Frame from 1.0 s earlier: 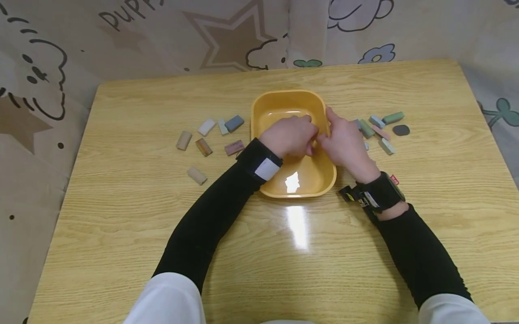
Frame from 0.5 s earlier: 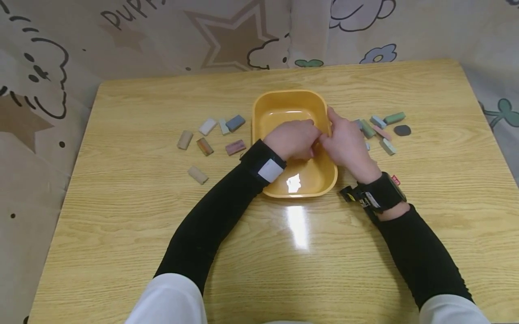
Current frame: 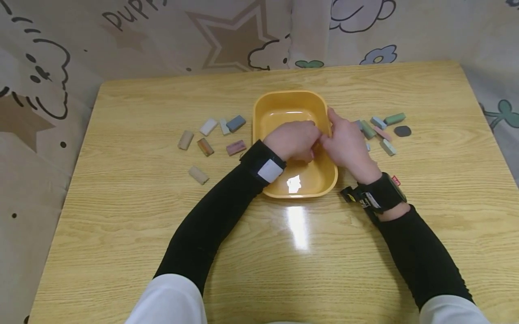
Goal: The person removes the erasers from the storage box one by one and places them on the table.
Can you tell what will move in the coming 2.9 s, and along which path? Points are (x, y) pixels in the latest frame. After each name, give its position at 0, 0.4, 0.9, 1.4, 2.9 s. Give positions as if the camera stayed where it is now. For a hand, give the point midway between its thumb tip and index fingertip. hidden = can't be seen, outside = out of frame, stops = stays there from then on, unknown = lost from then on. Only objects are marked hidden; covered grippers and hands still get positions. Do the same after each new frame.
small pink eraser: hidden hidden hidden (285, 135) (225, 163)
left hand: (303, 152) (302, 154) (299, 154) (274, 138) (222, 164)

